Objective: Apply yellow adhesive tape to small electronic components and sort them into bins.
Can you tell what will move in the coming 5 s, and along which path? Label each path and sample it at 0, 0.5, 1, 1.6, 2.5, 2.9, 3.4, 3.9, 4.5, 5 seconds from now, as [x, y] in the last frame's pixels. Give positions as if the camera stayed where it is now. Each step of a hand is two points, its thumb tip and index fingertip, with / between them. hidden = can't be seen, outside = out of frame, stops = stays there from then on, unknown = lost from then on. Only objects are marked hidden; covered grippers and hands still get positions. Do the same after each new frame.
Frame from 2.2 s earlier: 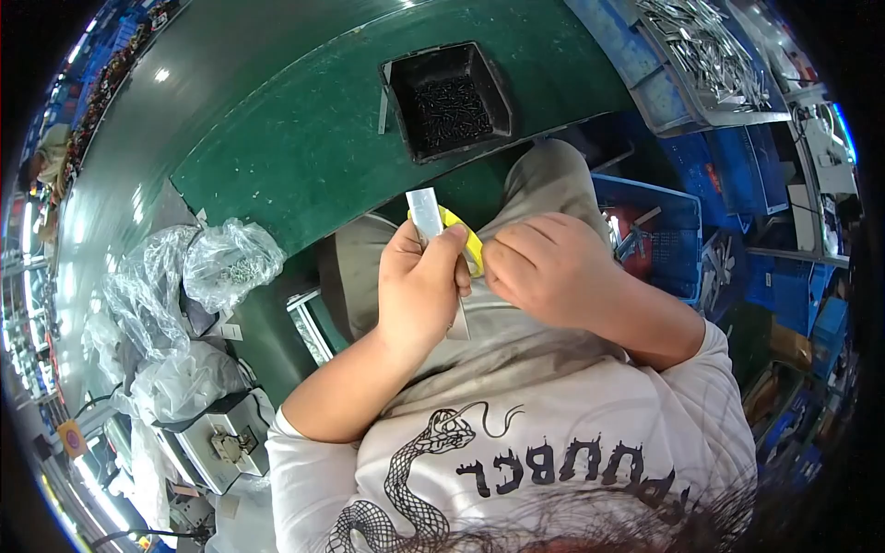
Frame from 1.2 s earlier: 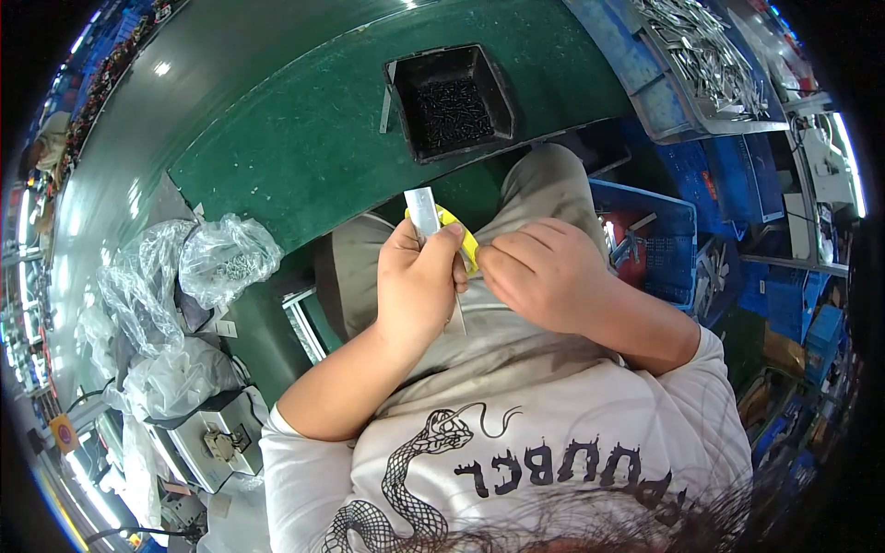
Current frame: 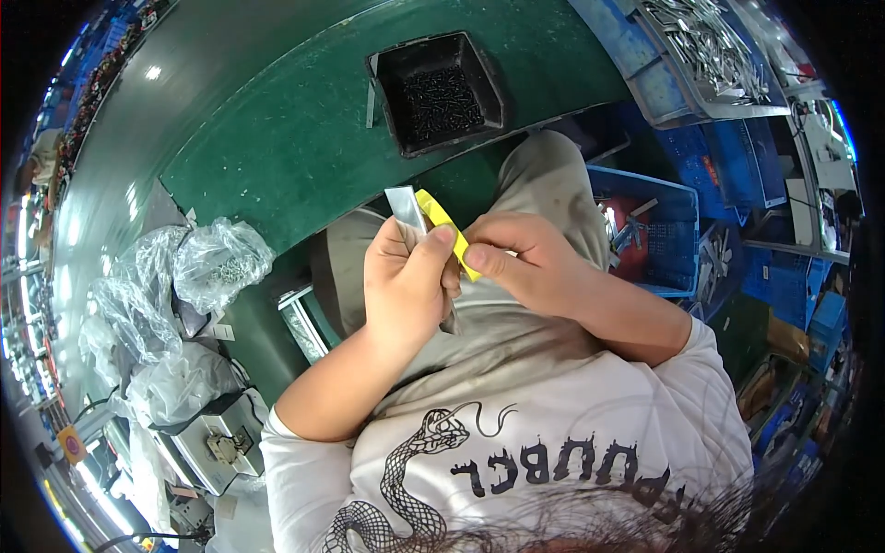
yellow tape roll: [447, 234] [451, 231] [442, 230] [448, 233] [433, 220] [433, 218] [439, 221] [441, 226] [488, 198] [498, 209]
flat silver metal strip: [420, 250] [422, 248] [420, 250] [418, 250] [409, 242] [414, 242] [417, 241] [416, 241] [401, 218] [455, 246]
left hand: [437, 221]/[437, 241] [437, 219]/[435, 237] [441, 228]/[436, 241] [434, 221]/[435, 232] [435, 217]/[434, 223] [438, 214]/[435, 221] [440, 213]/[439, 222] [429, 206]/[431, 220] [443, 207]/[418, 187] [476, 254]/[476, 227]
right hand: [466, 255]/[467, 259] [472, 287]/[462, 262] [466, 266]/[459, 266] [471, 289]/[455, 266] [483, 265]/[477, 250] [482, 250]/[477, 238] [481, 252]/[481, 247] [487, 255]/[485, 244] [491, 252]/[491, 224] [502, 257]/[493, 228]

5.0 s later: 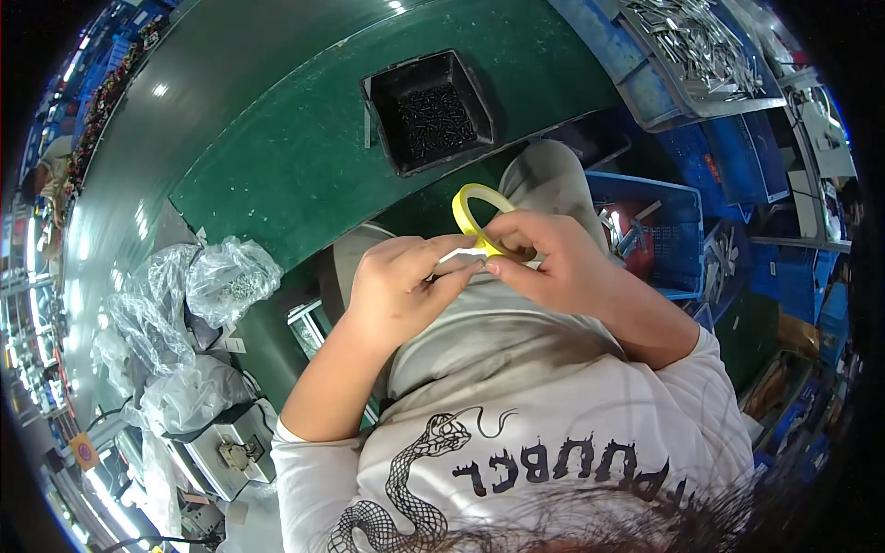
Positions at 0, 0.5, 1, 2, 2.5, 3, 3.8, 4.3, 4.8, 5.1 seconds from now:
yellow tape roll: [491, 223] [480, 227] [486, 235] [493, 256] [494, 251] [504, 233] [510, 247] [509, 253] [509, 253] [498, 232]
flat silver metal strip: [451, 260] [442, 259] [433, 257] [424, 258] [426, 255] [450, 250] [455, 265] [454, 263] [456, 268] [446, 292]
left hand: [472, 267]/[470, 241] [451, 260]/[458, 243] [454, 256]/[447, 261] [454, 253]/[451, 256] [456, 249]/[452, 251] [459, 242]/[468, 245] [473, 252]/[460, 270] [473, 255]/[464, 278] [460, 248]/[473, 269] [440, 233]/[451, 278]
right hand: [497, 269]/[487, 241] [493, 271]/[484, 242] [487, 279]/[480, 245] [484, 246]/[476, 234] [482, 254]/[476, 246] [493, 235]/[493, 227] [492, 248]/[492, 243] [496, 253]/[489, 242] [495, 255]/[487, 237] [501, 261]/[483, 235]

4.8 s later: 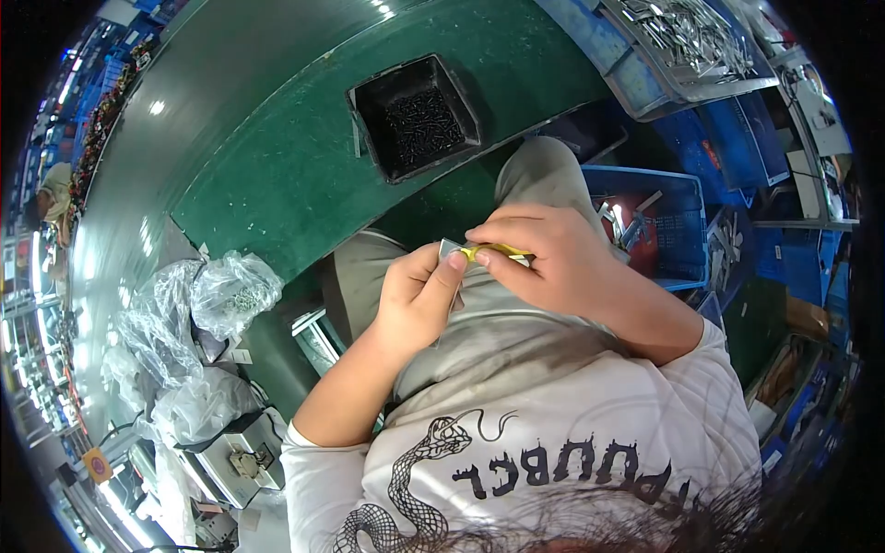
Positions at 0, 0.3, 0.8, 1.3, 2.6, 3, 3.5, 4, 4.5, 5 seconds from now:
yellow tape roll: [502, 253] [489, 233] [497, 222] [498, 212] [520, 205] [515, 209] [519, 209] [506, 216] stops
flat silver metal strip: [451, 271] [442, 296] [441, 290] [436, 273] [436, 277] [435, 275] [438, 268] [442, 262] [451, 262] [452, 265]
left hand: [454, 251]/[468, 271] [433, 238]/[447, 281] [468, 270]/[451, 267] [453, 248]/[451, 229] [441, 238]/[458, 230] [438, 239]/[453, 229] [444, 238]/[448, 228] [469, 262]/[456, 236] [454, 248]/[466, 236] [451, 249]/[469, 246]
right hand: [487, 256]/[479, 238] [495, 262]/[474, 237] [504, 272]/[468, 248] [503, 259]/[471, 234] [521, 241]/[490, 221] [515, 243]/[486, 224] [518, 240]/[489, 222] [514, 254]/[478, 233] [507, 253]/[472, 232] [514, 257]/[479, 237]

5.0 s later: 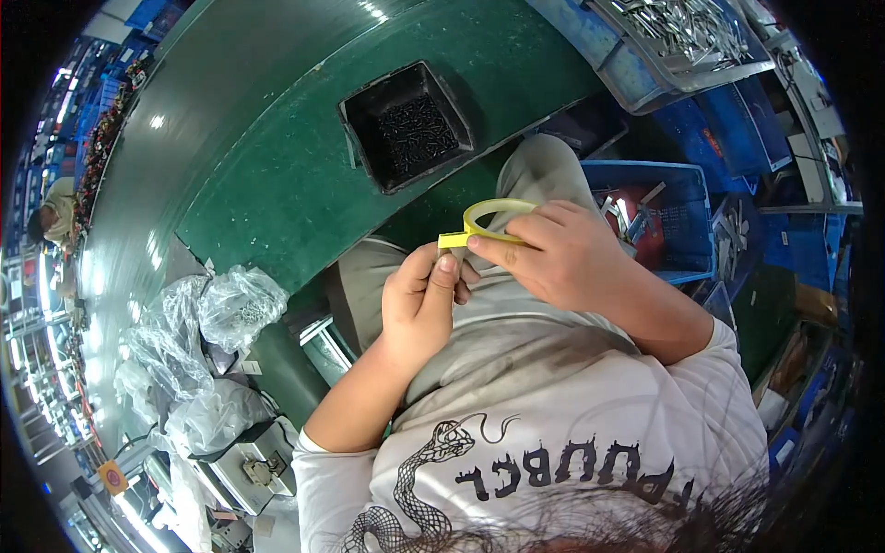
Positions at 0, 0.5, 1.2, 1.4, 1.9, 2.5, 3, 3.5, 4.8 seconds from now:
yellow tape roll: [503, 224] [501, 222] [431, 121] [409, 99] [408, 102] [405, 108] [418, 106] [502, 65] [502, 66]
flat silver metal strip: [451, 272] [447, 274] [369, 216] [356, 194] [358, 184] [353, 180] [336, 190] [340, 260] hidden
left hand: [448, 256]/[467, 252] [444, 257]/[460, 250] [368, 160]/[371, 175] [349, 134]/[340, 158] [344, 125]/[335, 152] [339, 120]/[332, 148] [306, 147]/[320, 164] [302, 206]/[334, 215] [451, 248]/[450, 237]
right hand: [512, 261]/[475, 244] [508, 263]/[473, 245] [433, 170]/[395, 161] [402, 147]/[370, 128] [389, 148]/[382, 131] [382, 150]/[379, 137] [401, 143]/[380, 114] [496, 130]/[485, 91] [682, 57]/[693, 55]

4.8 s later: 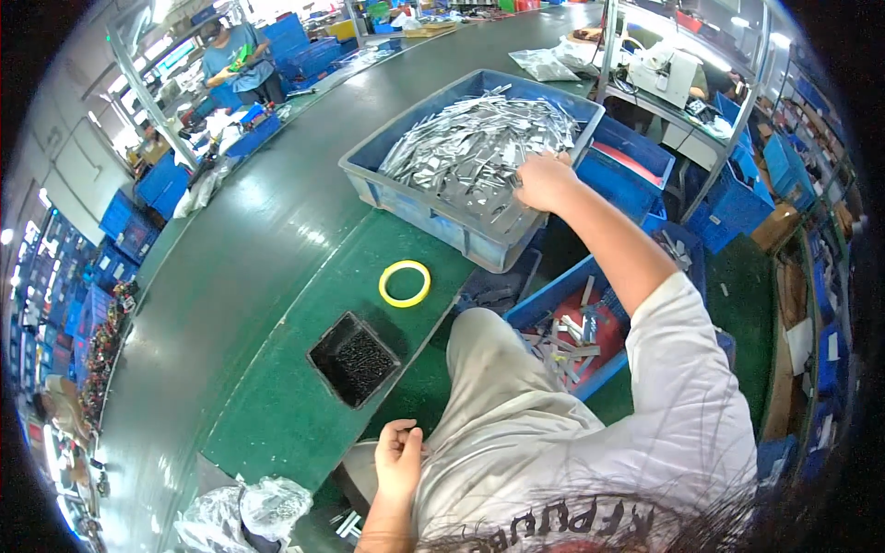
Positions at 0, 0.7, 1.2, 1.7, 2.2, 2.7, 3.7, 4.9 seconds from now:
yellow tape roll: [405, 283] [405, 283] [405, 283] [410, 281] [427, 274] [444, 393] [453, 432] [450, 417]
flat silver metal strip: hidden [514, 203] [417, 333] [403, 426] [374, 439] [403, 459] [403, 440] [404, 432]
left hand: [417, 431]/[414, 424] [417, 431]/[413, 423] [402, 435]/[398, 415] [410, 424]/[419, 423] [389, 423]/[389, 443] [426, 448]/[403, 430] [427, 438]/[412, 456] [426, 430]/[427, 431]
right hand: [520, 196]/[529, 185] [513, 183]/[518, 180] [422, 297]/[420, 289] [375, 278]/[393, 274] [423, 310]/[425, 301] [457, 428]/[447, 426] [437, 431]/[415, 419] [436, 427]/[432, 423]

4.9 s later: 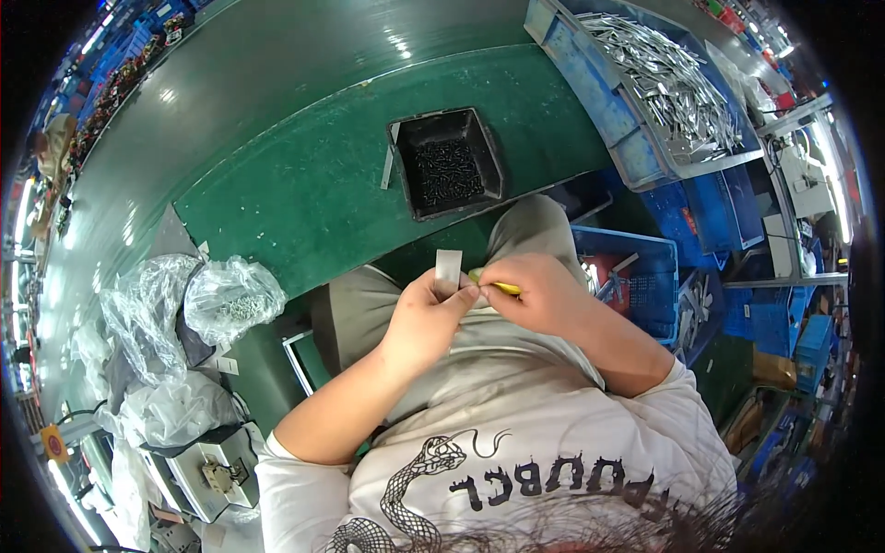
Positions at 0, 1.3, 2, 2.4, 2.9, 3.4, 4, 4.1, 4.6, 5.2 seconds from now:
yellow tape roll: [495, 289] [506, 278] [503, 282] [498, 270] [517, 280] stops
flat silver metal strip: [447, 276] [460, 290] [455, 292] [446, 325] [443, 315] [458, 303] [458, 302] [457, 303] [450, 295] [471, 298]
left hand: [475, 289]/[472, 291] [474, 284]/[463, 299] [471, 283]/[466, 301] [454, 281]/[460, 304] [470, 308]/[454, 272] [461, 281]/[475, 277] [450, 280]/[459, 282] [448, 280]/[457, 282] [476, 298]/[459, 276] [472, 292]/[486, 276]
right hand: [490, 292]/[489, 286] [491, 278]/[493, 275] [488, 283]/[488, 272] [500, 308]/[486, 291] [523, 316]/[499, 306] [529, 308]/[508, 294] [524, 309]/[503, 298] [524, 309]/[503, 298] [523, 315]/[500, 298] [522, 312]/[497, 293]

